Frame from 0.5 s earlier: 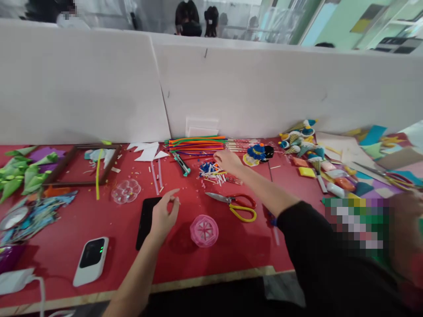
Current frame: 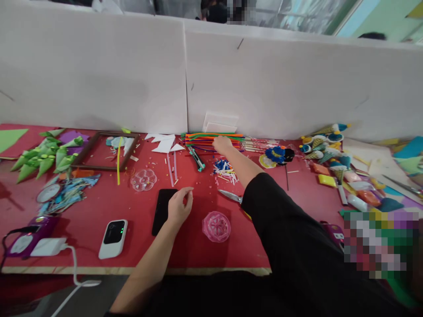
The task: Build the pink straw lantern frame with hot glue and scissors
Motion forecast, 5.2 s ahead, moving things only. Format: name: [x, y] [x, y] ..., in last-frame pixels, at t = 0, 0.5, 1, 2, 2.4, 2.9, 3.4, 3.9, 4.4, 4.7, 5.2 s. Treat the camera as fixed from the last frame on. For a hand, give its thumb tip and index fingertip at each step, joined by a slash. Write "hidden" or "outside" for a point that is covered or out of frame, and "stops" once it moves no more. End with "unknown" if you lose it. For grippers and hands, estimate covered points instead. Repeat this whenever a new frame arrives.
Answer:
scissors with red and yellow handles: [239, 200] [239, 200] [239, 200] [251, 187] [254, 189] stops
pink straw lantern frame: [216, 226] [216, 226] [216, 226] [216, 226] [216, 226] [216, 226] [216, 226] [204, 192] [196, 171] stops
long pink straw: hidden hidden [232, 188] [240, 176] [227, 174] [174, 176] [179, 174] [160, 172] [191, 191] [227, 200] [227, 207]
left hand: [189, 193]/[192, 190] [193, 195]/[194, 190] [214, 270]/[210, 207] [227, 184]/[230, 175] [231, 182]/[229, 174] [157, 162]/[168, 159] [161, 168]/[173, 164] [175, 173]/[172, 162] [204, 201]/[205, 193] [229, 205]/[231, 199] [197, 179]/[204, 180]

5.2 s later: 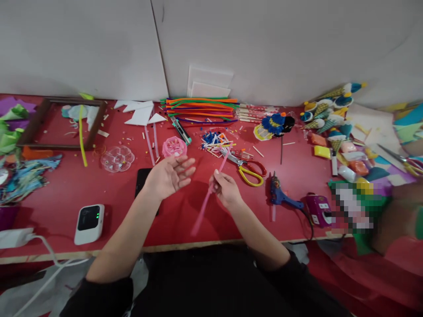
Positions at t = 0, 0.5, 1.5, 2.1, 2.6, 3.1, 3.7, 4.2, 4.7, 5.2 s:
scissors with red and yellow handles: [243, 166] [243, 166] [243, 166] [242, 166] [232, 204] [233, 198] [236, 177] [243, 178] [232, 207] [227, 212]
long pink straw: [211, 188] [221, 163] [175, 188] [176, 186] [186, 187] [185, 195] [183, 192] [205, 171] [183, 198] [182, 203]
left hand: [177, 158]/[185, 159] [176, 150]/[190, 145] [184, 172]/[190, 173] [184, 179]/[186, 178] [195, 181]/[194, 182] [192, 175]/[189, 178] [190, 174]/[189, 177] [218, 152]/[220, 157] [197, 189]/[201, 187] [194, 194]/[201, 187]
right hand: [215, 169]/[212, 181] [217, 158]/[208, 172] [231, 178]/[227, 176] [250, 175]/[251, 169] [225, 207]/[240, 217] [224, 205]/[242, 213] [229, 172]/[235, 190] [239, 176]/[239, 193] [224, 211]/[237, 224] [219, 215]/[236, 227]

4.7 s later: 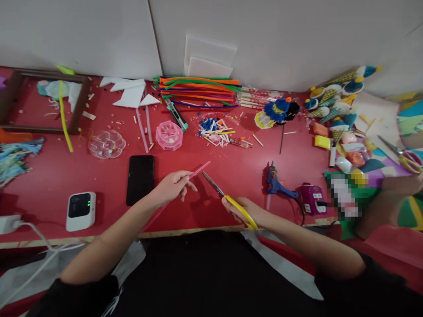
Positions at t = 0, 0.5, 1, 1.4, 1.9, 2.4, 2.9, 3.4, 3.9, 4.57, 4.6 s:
long pink straw: [177, 188] [176, 192] [178, 192] [178, 192] [178, 191] [182, 188] [177, 187] [185, 187] [185, 187] [190, 183] [190, 183]
left hand: [192, 178]/[196, 176] [189, 183]/[196, 176] [189, 183]/[196, 176] [188, 181]/[195, 177] [188, 180]/[195, 180] [187, 185]/[185, 188] [183, 186]/[182, 187] [193, 182]/[192, 184] [193, 182]/[192, 184] [188, 186]/[190, 186] [189, 186]/[190, 187]
right hand: [218, 201]/[231, 213] [214, 205]/[230, 216] [216, 205]/[229, 215] [215, 204]/[227, 214] [214, 204]/[227, 214] [217, 198]/[235, 209] [220, 200]/[236, 209] [215, 208]/[232, 216] [215, 209]/[233, 218] [222, 196]/[241, 207] [222, 195]/[242, 206]

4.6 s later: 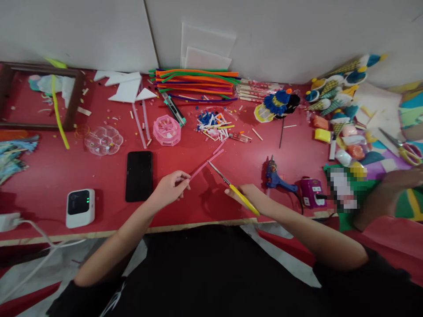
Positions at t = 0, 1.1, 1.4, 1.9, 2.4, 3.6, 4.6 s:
scissors with red and yellow handles: [231, 186] [240, 174] [239, 174] [234, 186] [226, 190] [245, 176] [246, 171]
long pink straw: [189, 179] [197, 179] [197, 179] [189, 174] [193, 176] [217, 159] [216, 160]
left hand: [187, 182]/[189, 182] [192, 186]/[197, 182] [190, 186]/[196, 182] [184, 181]/[189, 174] [186, 183]/[193, 177] [211, 171]/[215, 163] [210, 171]/[214, 165]
right hand: [221, 190]/[240, 200] [231, 180]/[252, 184] [229, 181]/[251, 186] [226, 190]/[243, 198] [217, 195]/[238, 203] [233, 179]/[253, 190] [239, 175]/[256, 181]

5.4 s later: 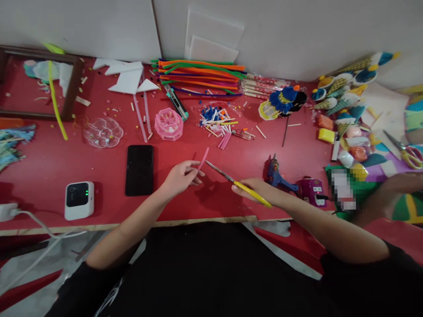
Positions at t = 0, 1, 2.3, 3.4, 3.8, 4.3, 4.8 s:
scissors with red and yellow handles: [236, 183] [230, 190] [221, 193] [216, 187] [216, 184] [242, 168] [244, 169]
pink straw lantern frame: [169, 124] [169, 124] [169, 124] [169, 124] [167, 123] [178, 146] [183, 148]
left hand: [197, 172]/[201, 165] [195, 173]/[200, 165] [205, 177]/[205, 168] [183, 139]/[150, 106] [176, 132]/[151, 105] [183, 155]/[166, 129] [183, 158]/[180, 134]
right hand: [229, 188]/[246, 195] [221, 196]/[241, 202] [210, 181]/[205, 178] [204, 184]/[212, 177] [209, 184]/[210, 180] [236, 158]/[239, 161] [211, 159]/[201, 156]

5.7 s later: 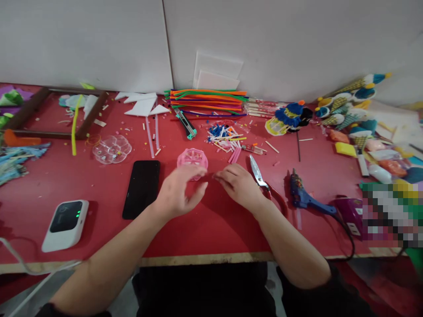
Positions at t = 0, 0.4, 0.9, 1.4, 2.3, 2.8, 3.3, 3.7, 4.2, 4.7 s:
pink straw lantern frame: [192, 162] [192, 162] [206, 169] [212, 174] [209, 174] [212, 176] stops
left hand: [205, 185]/[205, 173] [207, 182]/[206, 167] [206, 179]/[194, 154] [208, 183]/[210, 175] [198, 176]/[206, 171] [203, 180]/[209, 177] [202, 179]/[208, 178] stops
right hand: [220, 178]/[213, 180] [221, 176]/[212, 177] [224, 176]/[215, 175] [233, 172]/[225, 167] [229, 173]/[221, 167] [225, 178]/[216, 173] [220, 182]/[214, 180] [220, 184]/[213, 182] [224, 183]/[215, 189] [219, 184]/[214, 187]

